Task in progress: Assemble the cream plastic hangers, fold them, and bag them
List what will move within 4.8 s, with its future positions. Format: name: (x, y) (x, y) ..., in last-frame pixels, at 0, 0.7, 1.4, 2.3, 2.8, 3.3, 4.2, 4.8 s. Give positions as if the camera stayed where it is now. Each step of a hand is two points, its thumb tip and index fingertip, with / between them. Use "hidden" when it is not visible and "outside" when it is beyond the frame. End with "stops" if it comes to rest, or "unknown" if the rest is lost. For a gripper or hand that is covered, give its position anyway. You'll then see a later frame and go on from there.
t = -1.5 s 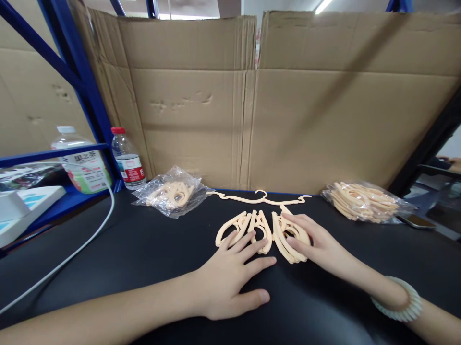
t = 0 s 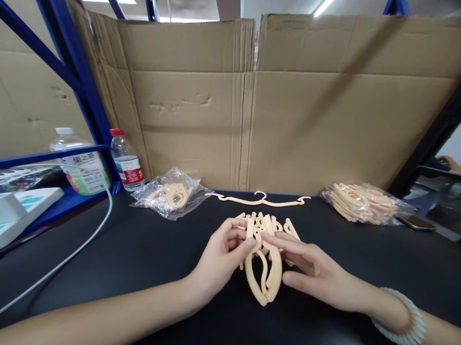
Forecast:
cream folded plastic hanger: (257, 221) (257, 221) (257, 221) (261, 233) (259, 231) stops
cream folded plastic hanger: (263, 261) (267, 262) (265, 259) (286, 240) (286, 240) (283, 240) (283, 234) (281, 236)
cream folded plastic hanger: (290, 233) (290, 233) (290, 233) (323, 227) (308, 235) (306, 234) (303, 223) (301, 230)
left hand: (261, 239)/(256, 229) (264, 244)/(259, 239) (260, 242)/(252, 235) (249, 257)/(262, 237) (256, 282)/(268, 248) (255, 279)/(268, 245) (250, 270)/(257, 239) (234, 229)/(239, 231)
right hand: (282, 274)/(263, 234) (286, 292)/(264, 239) (290, 277)/(266, 240) (310, 215)/(305, 217) (299, 246)/(295, 220) (295, 254)/(284, 221) (284, 257)/(269, 226) (301, 208)/(294, 201)

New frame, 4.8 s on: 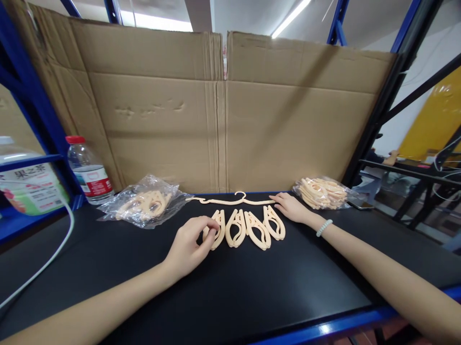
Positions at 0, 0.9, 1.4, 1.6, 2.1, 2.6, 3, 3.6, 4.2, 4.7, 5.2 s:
cream folding plastic hanger: (241, 201) (257, 172) (233, 204) (235, 194) (233, 195) (235, 197) (237, 204) (245, 241) stops
left hand: (214, 230)/(218, 231) (207, 219)/(210, 218) (204, 215)/(201, 201) (210, 222)/(212, 206) (209, 218)/(209, 209) (211, 219)/(211, 211) (212, 219)/(210, 212) (232, 230)/(230, 232) (236, 237)/(233, 235) (240, 243)/(238, 239) (242, 246)/(241, 242)
right hand: (275, 204)/(269, 199) (288, 192)/(286, 190) (277, 210)/(272, 206) (278, 207)/(273, 204) (287, 204)/(272, 199) (277, 210)/(266, 204) (275, 208)/(270, 201) (262, 231)/(254, 214) (255, 248)/(244, 248) (254, 246)/(242, 242) (253, 246)/(244, 247)

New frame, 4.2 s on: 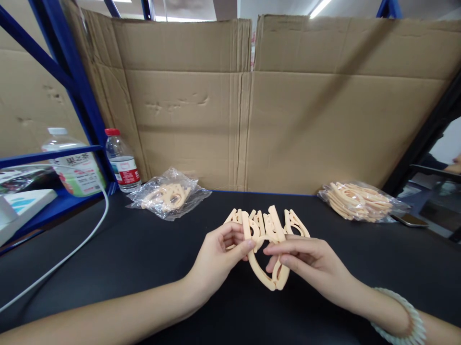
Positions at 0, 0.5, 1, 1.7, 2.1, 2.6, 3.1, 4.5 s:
cream folding plastic hanger: (266, 248) (268, 248) (269, 248) (271, 253) (268, 247) (265, 246) (270, 251) (324, 237)
left hand: (258, 241)/(253, 238) (263, 249)/(260, 243) (265, 252)/(263, 247) (266, 252)/(264, 247) (263, 243)/(259, 245) (261, 242)/(258, 242) (263, 247)/(255, 239) (252, 280)/(260, 239)
right hand: (280, 257)/(267, 255) (278, 254)/(264, 247) (277, 254)/(266, 252) (282, 268)/(264, 247) (282, 273)/(265, 241) (287, 298)/(268, 238) (289, 280)/(267, 242) (282, 259)/(275, 228)

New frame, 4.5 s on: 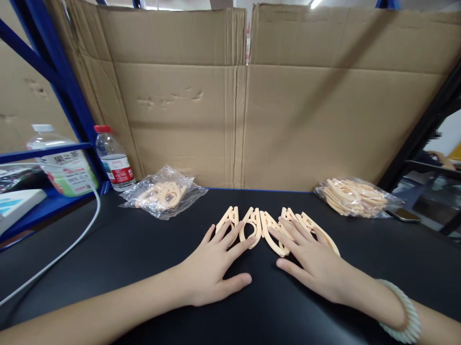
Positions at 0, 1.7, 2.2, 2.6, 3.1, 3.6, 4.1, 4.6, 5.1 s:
cream folded plastic hanger: (226, 224) (223, 201) stops
cream folded plastic hanger: (250, 228) (239, 198) stops
cream folded plastic hanger: (275, 234) (254, 204) stops
cream folded plastic hanger: (292, 223) (266, 198) stops
cream folding plastic hanger: (319, 235) (287, 207) stops
clear plastic bag: (166, 191) hidden (170, 190) (252, 230) (255, 252) (256, 250) (249, 247) (250, 248) (254, 251)
right hand: (278, 257)/(271, 226) (256, 220)/(256, 208) (259, 221)/(258, 214) (280, 199)/(269, 187) (258, 275)/(252, 240) (261, 257)/(254, 256) (253, 250)/(255, 257) (254, 248)/(257, 257) (252, 253)/(255, 261)

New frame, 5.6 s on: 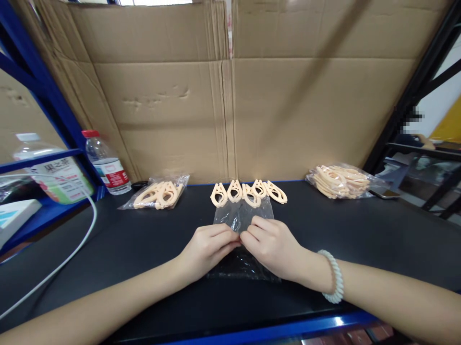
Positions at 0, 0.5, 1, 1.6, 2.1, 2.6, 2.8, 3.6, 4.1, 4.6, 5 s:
cream folding plastic hanger: (277, 193) (274, 193) (275, 193) (300, 223) (329, 253) (334, 276) (335, 285) (295, 319) (282, 325) (266, 270) (262, 249)
clear plastic bag: (243, 237) (246, 238) (246, 238) (247, 238) (249, 243) (248, 241) (248, 243) (253, 242) (253, 244) (252, 248) (246, 247)
left hand: (238, 240)/(238, 246) (238, 246)/(240, 250) (238, 246)/(239, 251) (240, 250)/(240, 254) (242, 256)/(242, 261) (241, 254)/(242, 258) (241, 256)/(242, 260) (247, 261)/(248, 264) (245, 256)/(246, 259) (245, 260)/(248, 262) (247, 262)/(246, 264)
right hand: (247, 234)/(253, 248) (276, 192)/(265, 190) (275, 200)/(267, 193) (301, 220)/(289, 211) (335, 244)/(335, 253) (367, 305)/(341, 269) (390, 316)/(350, 280) (327, 312)/(301, 292) outside/(284, 319) (270, 287)/(262, 278) (268, 260)/(267, 263)

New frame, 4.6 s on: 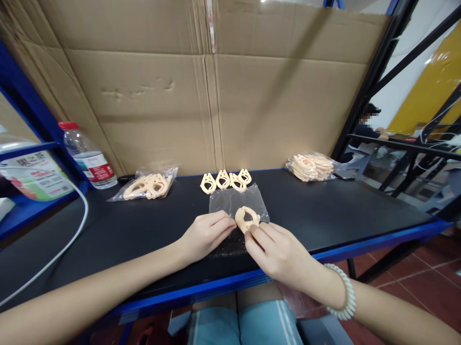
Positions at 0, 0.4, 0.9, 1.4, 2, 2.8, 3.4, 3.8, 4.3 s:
cream folded plastic hanger: (244, 176) (244, 176) (244, 176) (242, 176) (245, 178) (276, 180) (254, 231) (243, 228) (231, 223)
cream folding plastic hanger: (248, 221) (245, 211) (240, 202) stops
right hand: (252, 240)/(247, 237) (251, 224)/(251, 228) (253, 220)/(241, 213) (239, 187)/(220, 181) (248, 184)/(230, 176) (282, 178)/(276, 177) (268, 241)/(253, 235) (248, 245)/(239, 241) (242, 237)/(231, 235)

